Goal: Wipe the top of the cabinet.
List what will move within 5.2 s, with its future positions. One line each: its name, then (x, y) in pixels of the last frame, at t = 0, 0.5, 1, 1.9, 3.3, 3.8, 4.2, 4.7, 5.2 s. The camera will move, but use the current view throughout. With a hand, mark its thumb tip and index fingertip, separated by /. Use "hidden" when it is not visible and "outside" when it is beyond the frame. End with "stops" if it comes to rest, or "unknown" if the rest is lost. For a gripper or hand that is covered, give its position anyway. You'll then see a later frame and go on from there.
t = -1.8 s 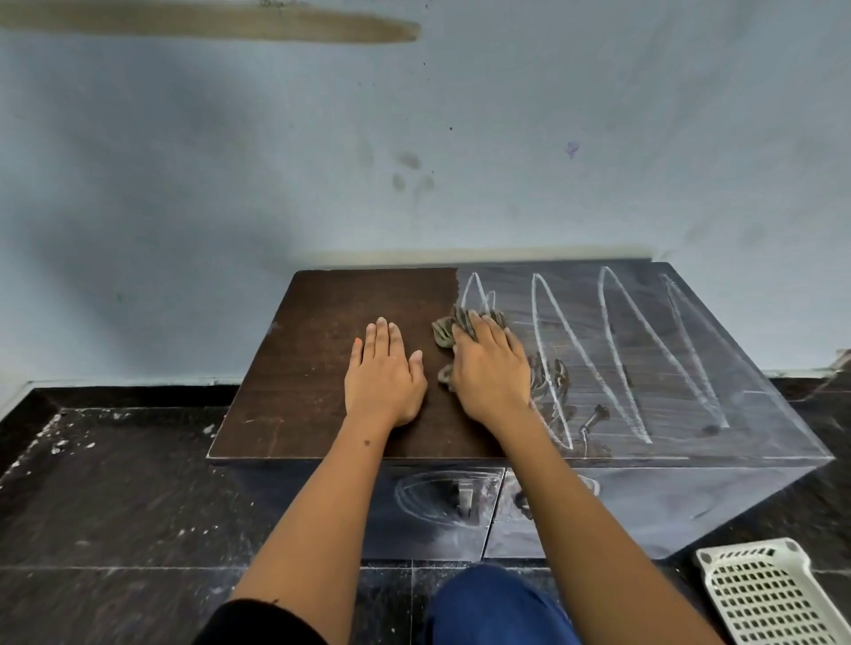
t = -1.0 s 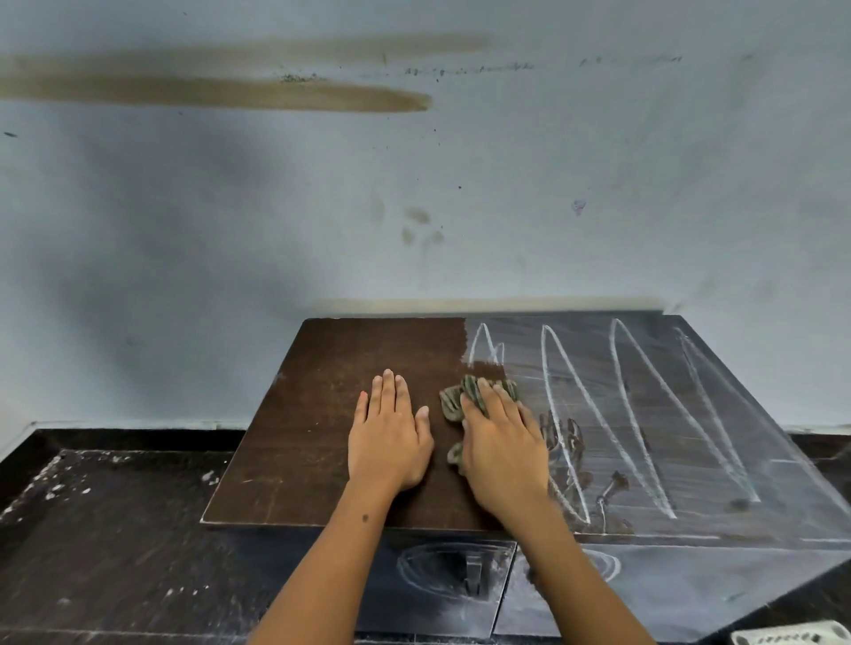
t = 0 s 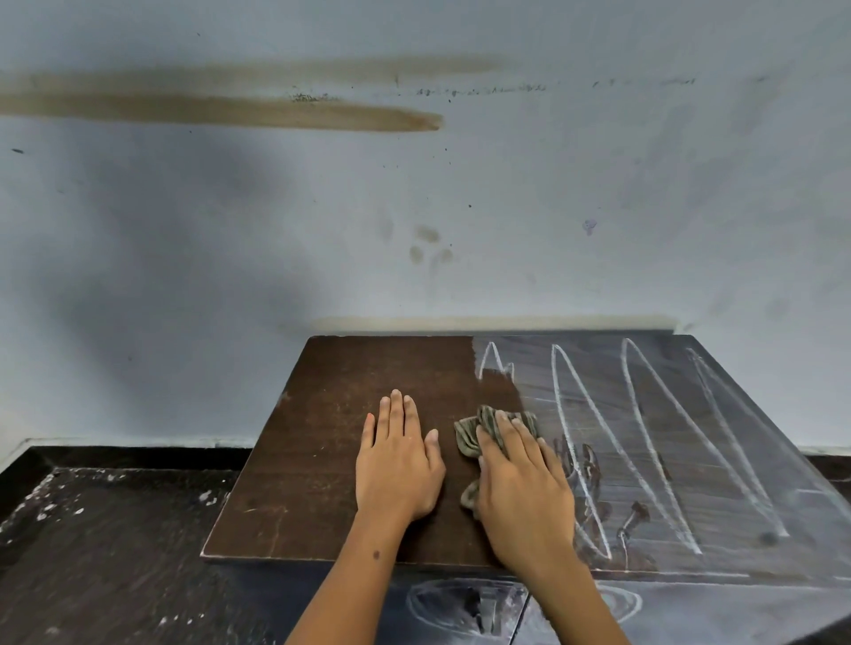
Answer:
grey-green striped cloth: (487, 430) (481, 393) (465, 329) (506, 334) (525, 407) (590, 465) (555, 484) (602, 453) (585, 422)
left hand: (428, 424)/(404, 386) (429, 422)/(405, 386) (430, 423)/(407, 385) (433, 424)/(407, 385) (473, 460)/(432, 422) (475, 458)/(435, 423) (479, 464)/(449, 427) (555, 437)/(520, 398) (540, 437)/(508, 398)
right hand: (480, 469)/(478, 451) (470, 415)/(476, 380) (433, 358)/(454, 321) (497, 352)/(503, 326) (517, 429)/(517, 394) (582, 496)/(583, 445) (554, 531)/(544, 466) (603, 479)/(583, 438) (587, 451)/(574, 415)

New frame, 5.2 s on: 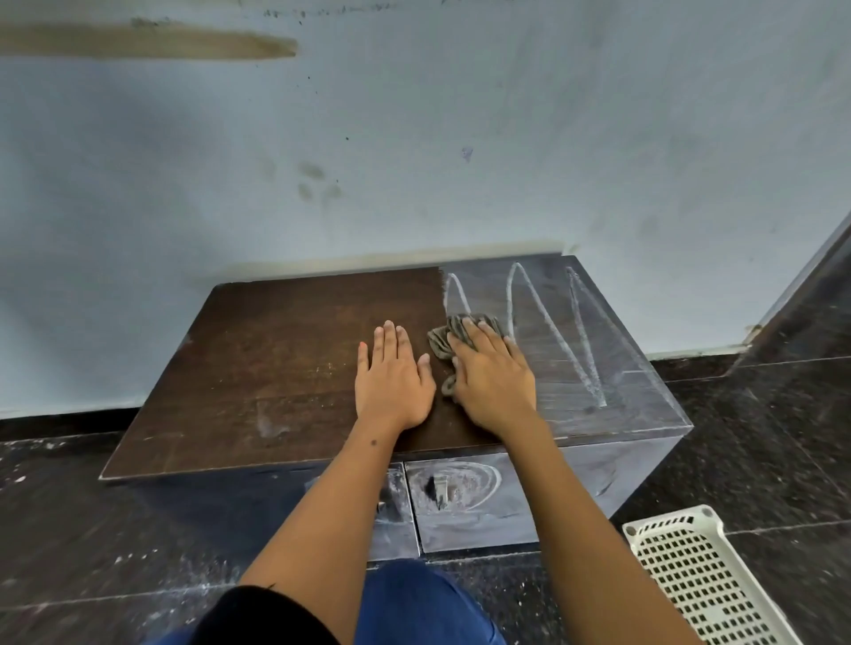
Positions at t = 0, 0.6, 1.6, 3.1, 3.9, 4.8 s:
grey-green striped cloth: (457, 335) (470, 347) (455, 302) (477, 277) (492, 330) (516, 351)
left hand: (422, 353)/(398, 323) (422, 353)/(398, 324) (421, 351)/(397, 321) (421, 351)/(400, 319) (430, 369)/(401, 339) (484, 366)/(454, 333)
right hand: (456, 358)/(451, 331) (475, 368)/(467, 344) (450, 322)/(450, 294) (473, 289)/(470, 272) (495, 347)/(491, 323) (511, 371)/(508, 339)

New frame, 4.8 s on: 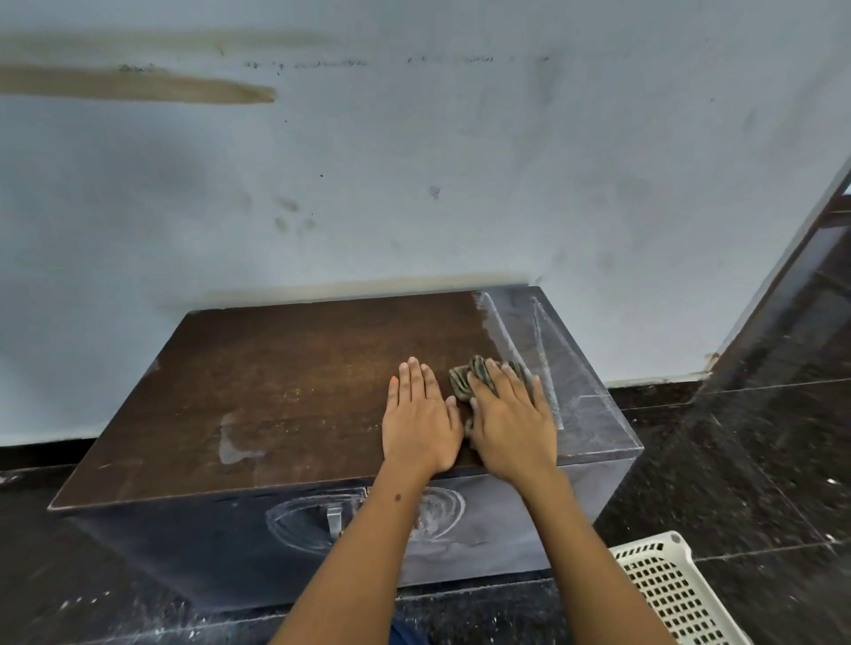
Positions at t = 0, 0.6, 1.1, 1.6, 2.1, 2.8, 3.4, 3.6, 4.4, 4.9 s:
grey-green striped cloth: (479, 376) (486, 402) (479, 389) (529, 379) (490, 334) (502, 356) (500, 353) (503, 363) (462, 287) (455, 288)
left hand: (448, 391)/(421, 358) (445, 390)/(421, 359) (445, 392)/(422, 359) (454, 384)/(425, 355) (466, 375)/(440, 346) stops
right hand: (473, 396)/(472, 364) (484, 428)/(478, 393) (468, 417)/(471, 370) (528, 397)/(525, 365) (488, 355)/(486, 328) (498, 380)/(498, 349) (495, 375)/(497, 346) (495, 385)/(500, 352) (456, 303)/(458, 282) (438, 311)/(447, 283)

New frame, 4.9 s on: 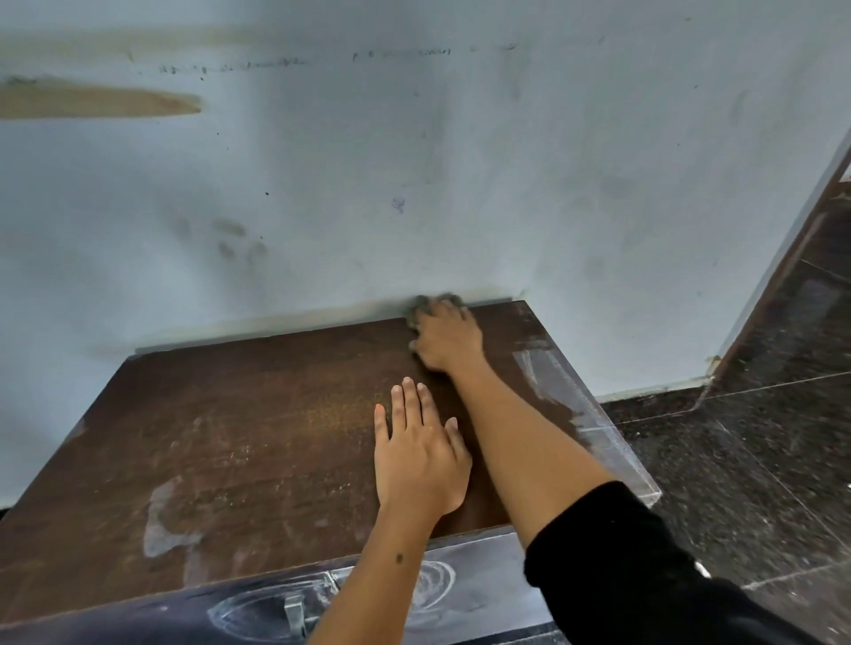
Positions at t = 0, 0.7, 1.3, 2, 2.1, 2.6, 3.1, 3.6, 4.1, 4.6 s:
grey-green striped cloth: (431, 310) (503, 341) (516, 342) (585, 412) (585, 411) (583, 411) (497, 350) (509, 299) (568, 384) (280, 480)
left hand: (448, 412)/(418, 375) (448, 414)/(420, 378) (450, 412)/(418, 376) (450, 412)/(420, 375) (451, 412)/(420, 376) (449, 412)/(420, 376) (448, 412)/(419, 378) (449, 412)/(420, 374) (437, 455)/(415, 410) (143, 534)/(174, 487)
right hand: (413, 337)/(422, 304) (500, 363)/(501, 334) (505, 364)/(511, 336) (570, 439)/(578, 397) (565, 444)/(578, 397) (580, 436)/(578, 396) (482, 378)/(490, 338) (491, 322)/(503, 294) (544, 409)/(564, 370) (239, 519)/(272, 456)

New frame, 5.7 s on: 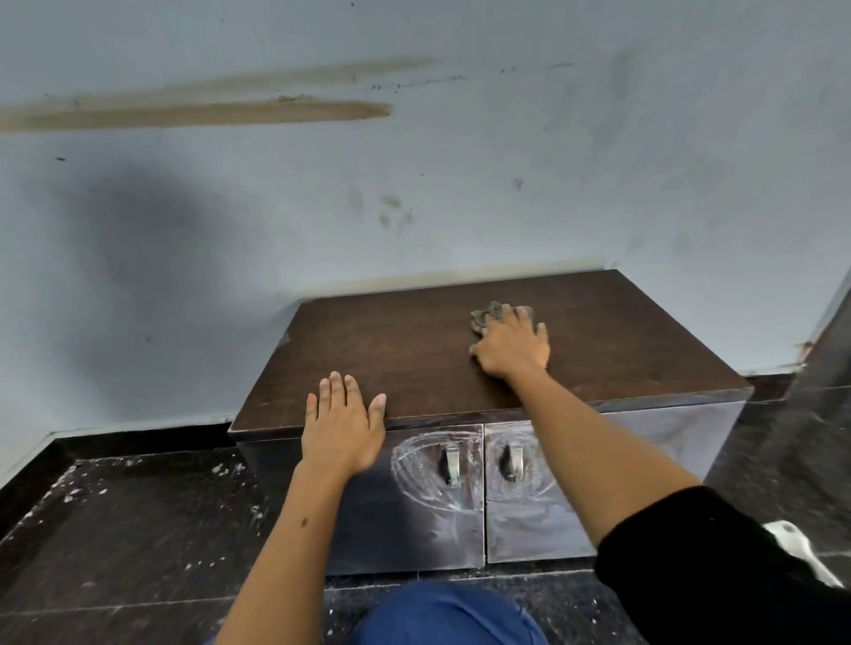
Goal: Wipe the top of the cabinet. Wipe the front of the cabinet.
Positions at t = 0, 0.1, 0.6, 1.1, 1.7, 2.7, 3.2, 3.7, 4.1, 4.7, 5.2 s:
grey-green striped cloth: (496, 318) (542, 317) (533, 312) (279, 368) (302, 308) (638, 304) (332, 368) (436, 371) (618, 343) (531, 381) (771, 413)
left hand: (376, 395)/(345, 374) (376, 394)/(344, 373) (289, 385)/(267, 386) (244, 368)/(227, 366) (316, 342)/(304, 337) (377, 373)/(354, 364) (303, 370)/(280, 359) (395, 371)/(376, 353) (434, 414)/(410, 384) (427, 424)/(412, 380) (425, 417)/(413, 382)
right hand: (470, 345)/(488, 313) (514, 344)/(534, 314) (508, 328)/(525, 310) (237, 412)/(240, 362) (294, 329)/(297, 309) (617, 328)/(634, 311) (298, 390)/(310, 359) (437, 392)/(435, 361) (593, 376)/(623, 336) (533, 399)/(525, 381) (792, 413)/(770, 402)

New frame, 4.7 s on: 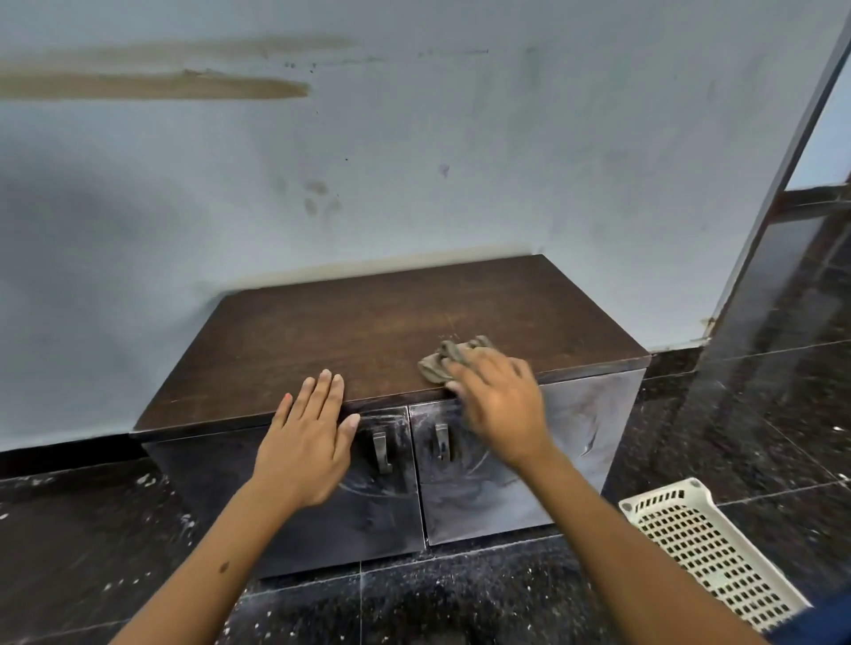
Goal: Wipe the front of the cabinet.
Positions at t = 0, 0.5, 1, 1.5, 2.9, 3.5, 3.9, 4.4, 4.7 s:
grey-green striped cloth: (452, 360) (666, 377) (445, 390) (445, 396) (610, 365) (591, 366) (639, 358) (621, 361) (463, 391)
left hand: (348, 409)/(335, 367) (345, 403)/(335, 369) (349, 416)/(338, 373) (349, 416)/(339, 373) (364, 419)/(334, 391) (364, 418)/(334, 391) (362, 419)/(334, 390) (364, 420)/(337, 383) (349, 414)/(335, 373)
right hand: (453, 378)/(448, 361) (681, 375)/(665, 368) (435, 416)/(437, 384) (435, 422)/(430, 395) (595, 390)/(604, 365) (576, 387)/(590, 363) (629, 374)/(644, 352) (609, 380)/(623, 357) (455, 422)/(457, 386)

